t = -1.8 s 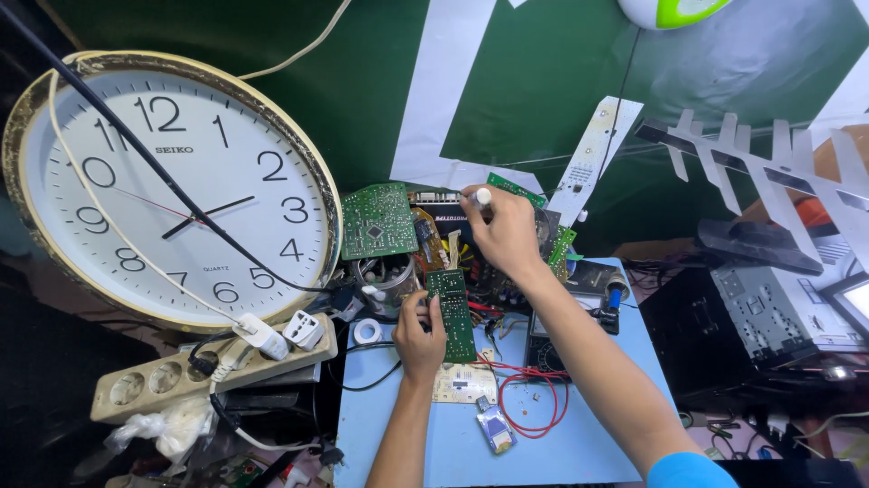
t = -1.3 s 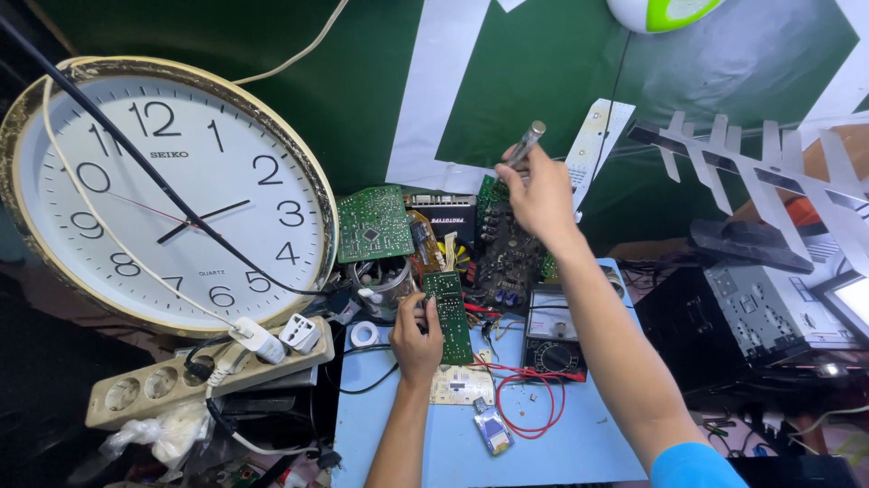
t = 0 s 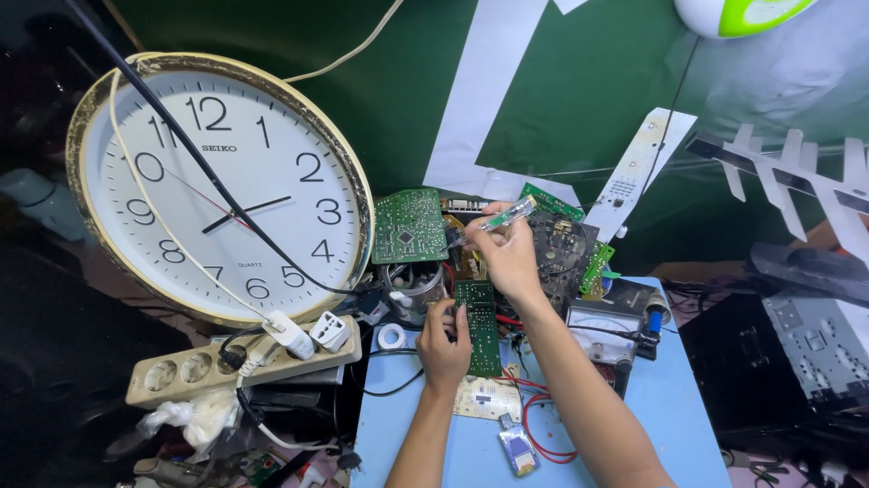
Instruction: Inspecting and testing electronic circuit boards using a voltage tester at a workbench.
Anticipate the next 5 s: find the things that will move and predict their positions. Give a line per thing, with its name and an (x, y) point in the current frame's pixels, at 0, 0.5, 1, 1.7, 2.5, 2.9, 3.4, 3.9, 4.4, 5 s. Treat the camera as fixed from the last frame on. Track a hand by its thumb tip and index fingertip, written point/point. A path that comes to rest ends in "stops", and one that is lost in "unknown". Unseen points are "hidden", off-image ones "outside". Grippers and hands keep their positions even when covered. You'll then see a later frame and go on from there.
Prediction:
clear voltage tester screwdriver: (497, 221) (496, 221) (497, 220) (464, 235) (463, 237) (474, 227) (445, 265) (436, 271) stops
narrow green circuit board with ribbon cable: (478, 328) (479, 328) (480, 328) (480, 329) (480, 329) (479, 330) (483, 340) stops
right hand: (468, 231)/(484, 211) (469, 231)/(484, 207) (469, 231)/(483, 206) (444, 248)/(451, 234) (442, 254)/(453, 240) (454, 244)/(467, 234) (414, 268)/(423, 261) (409, 267)/(412, 265) (410, 267)/(413, 262) (410, 273)/(409, 270)

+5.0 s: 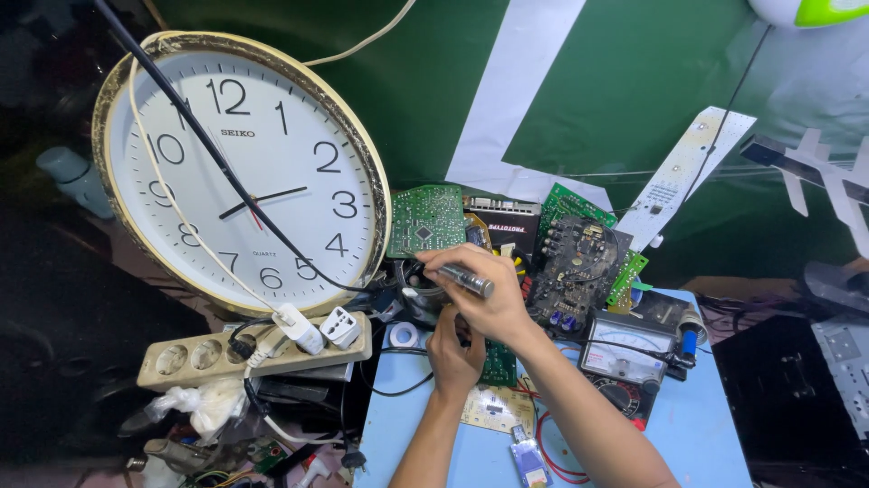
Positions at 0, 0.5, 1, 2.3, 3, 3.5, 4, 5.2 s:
clear voltage tester screwdriver: (455, 275) (454, 279) (463, 265) (469, 190) (494, 237) (507, 252) (506, 253) (478, 330)
narrow green circuit board with ribbon cable: (498, 354) (499, 354) (496, 346) (495, 339) (495, 340) (495, 338) (497, 338) (502, 304)
right hand: (426, 273)/(424, 270) (426, 276)/(425, 274) (430, 262)/(433, 258) (436, 190)/(433, 184) (480, 232)/(483, 254) (502, 230)/(496, 258) (497, 236)/(507, 263) (470, 343)/(452, 324)

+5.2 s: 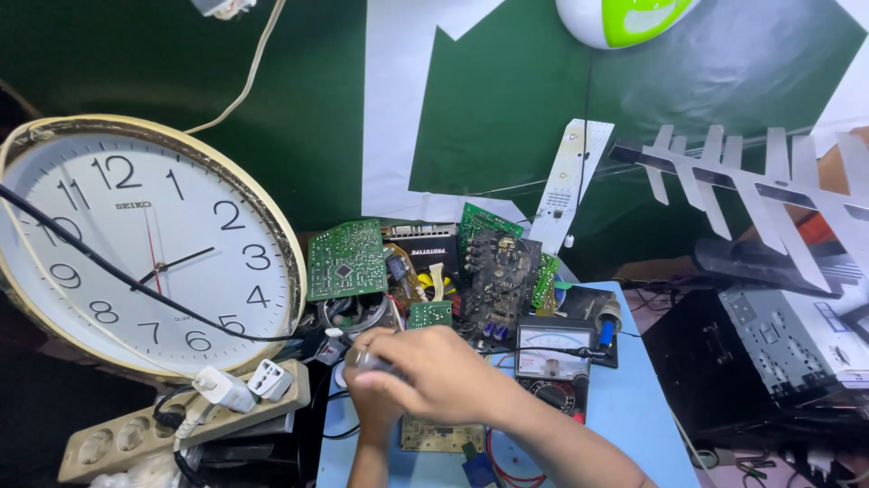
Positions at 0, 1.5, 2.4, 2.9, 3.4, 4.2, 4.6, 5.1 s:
clear voltage tester screwdriver: (372, 363) (371, 378) (495, 240) (460, 246) (468, 243) (446, 249) (451, 249) (432, 259)
narrow green circuit board with ribbon cable: (430, 323) (500, 265) (439, 244) (435, 231) (458, 201) (461, 215) (459, 215) (442, 217)
left hand: (409, 342)/(388, 329) (492, 238)/(479, 231) (417, 226)/(407, 241) (416, 223)/(410, 242) (445, 199)/(434, 214) (461, 198)/(467, 194) (447, 208)/(453, 190) (394, 263)/(382, 224)
right hand: (358, 379)/(352, 361) (356, 394)/(375, 384) (487, 237)/(478, 251) (454, 246)/(451, 249) (460, 229)/(445, 233) (444, 258)/(440, 262) (445, 257)/(453, 250) (421, 268)/(418, 279)

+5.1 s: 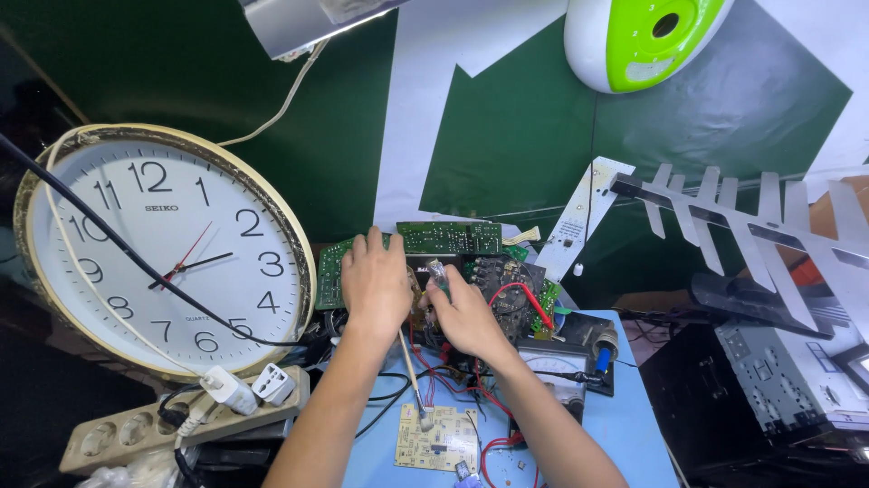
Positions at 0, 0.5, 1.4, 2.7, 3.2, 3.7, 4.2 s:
clear voltage tester screwdriver: (439, 278) (430, 298) (420, 301) (427, 294) (428, 292) (433, 292) (457, 284)
wide green circuit board with square chip: (334, 274) (333, 275) (379, 255) (375, 258) (373, 256) (362, 262) (374, 251)
left hand: (401, 279)/(393, 241) (402, 281)/(374, 246) (403, 269)/(356, 222) (408, 271)/(366, 223) (404, 257)/(365, 213) (305, 219)/(288, 200) (293, 216)/(284, 203)
right hand: (428, 285)/(424, 296) (412, 310)/(422, 307) (388, 305)/(406, 307) (395, 296)/(413, 292) (398, 291)/(416, 294) (404, 290)/(422, 293) (428, 278)/(446, 284)

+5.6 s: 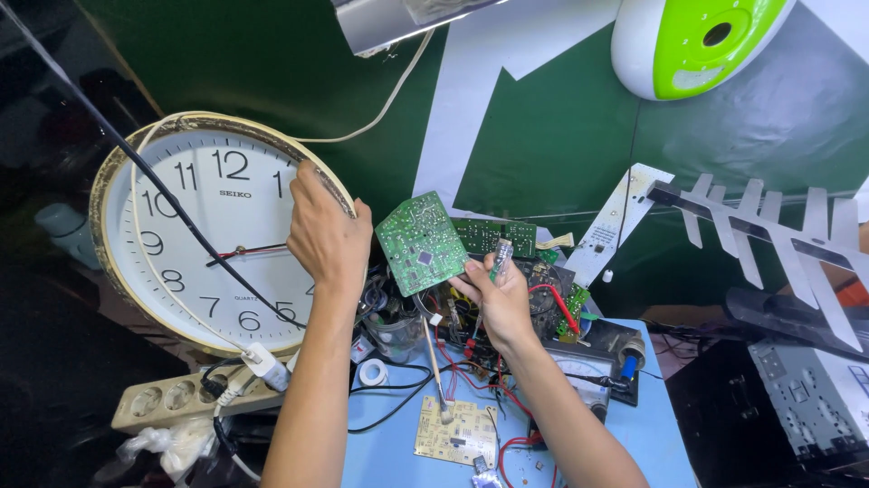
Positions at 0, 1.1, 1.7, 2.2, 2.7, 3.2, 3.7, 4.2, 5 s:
clear voltage tester screwdriver: (496, 271) (509, 274) (541, 265) (550, 266) (570, 269) (482, 263) (472, 262) (476, 260) (469, 259)
wide green circuit board with square chip: (421, 243) (450, 224) (454, 239) (423, 269) (450, 314) stops
left hand: (353, 205)/(309, 165) (354, 206)/(314, 163) (416, 232)/(416, 224) (376, 264)/(378, 247) (432, 288)/(434, 284) (432, 279)/(429, 272) (433, 279)/(430, 271) (430, 281)/(429, 269) (425, 281)/(424, 269)
right hand: (471, 267)/(485, 269) (489, 262)/(504, 261) (514, 256)/(526, 257) (521, 264)/(534, 262) (575, 258)/(550, 268) (469, 267)/(475, 243) (466, 264)/(466, 242) (473, 262)/(470, 238) (463, 265)/(460, 237)

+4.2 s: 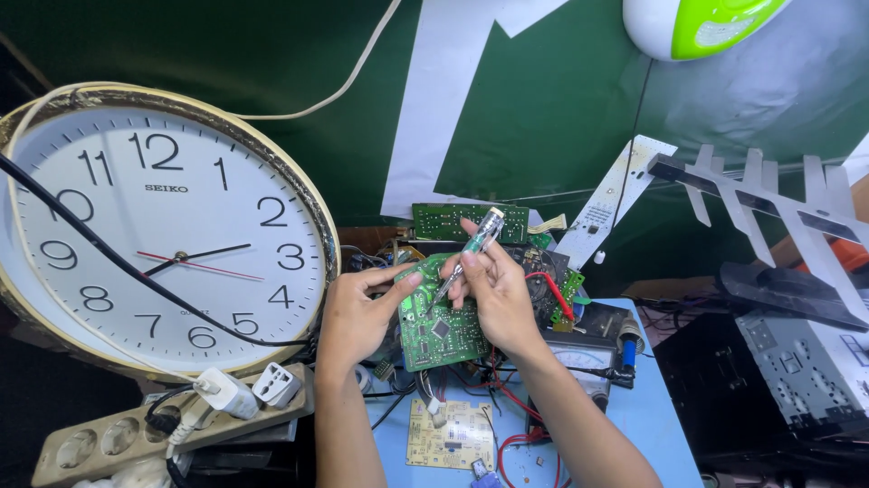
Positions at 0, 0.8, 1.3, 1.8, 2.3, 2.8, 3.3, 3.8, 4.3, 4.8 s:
clear voltage tester screwdriver: (470, 249) (462, 249) (483, 252) (482, 253) (485, 252) (498, 246) (503, 248) (560, 255) (480, 261) (464, 269)
wide green circuit board with square chip: (440, 313) (438, 314) (439, 320) (439, 326) (437, 328) (434, 328) (435, 299) (388, 254) (392, 261) (280, 304)
left hand: (418, 277)/(415, 264) (413, 278)/(410, 263) (424, 281)/(423, 265) (429, 287)/(432, 270) (429, 292)/(432, 274) (425, 288)/(433, 275) (411, 269)/(412, 254) (315, 261)/(313, 240) (327, 253)/(330, 228) (274, 287)/(262, 252)
right hand: (467, 253)/(460, 224) (456, 257)/(448, 225) (469, 250)/(484, 237) (464, 255)/(486, 242) (469, 251)/(488, 240) (489, 239)/(496, 233) (495, 240)/(507, 231) (556, 247)/(567, 236) (461, 265)/(467, 247) (440, 271)/(433, 252)

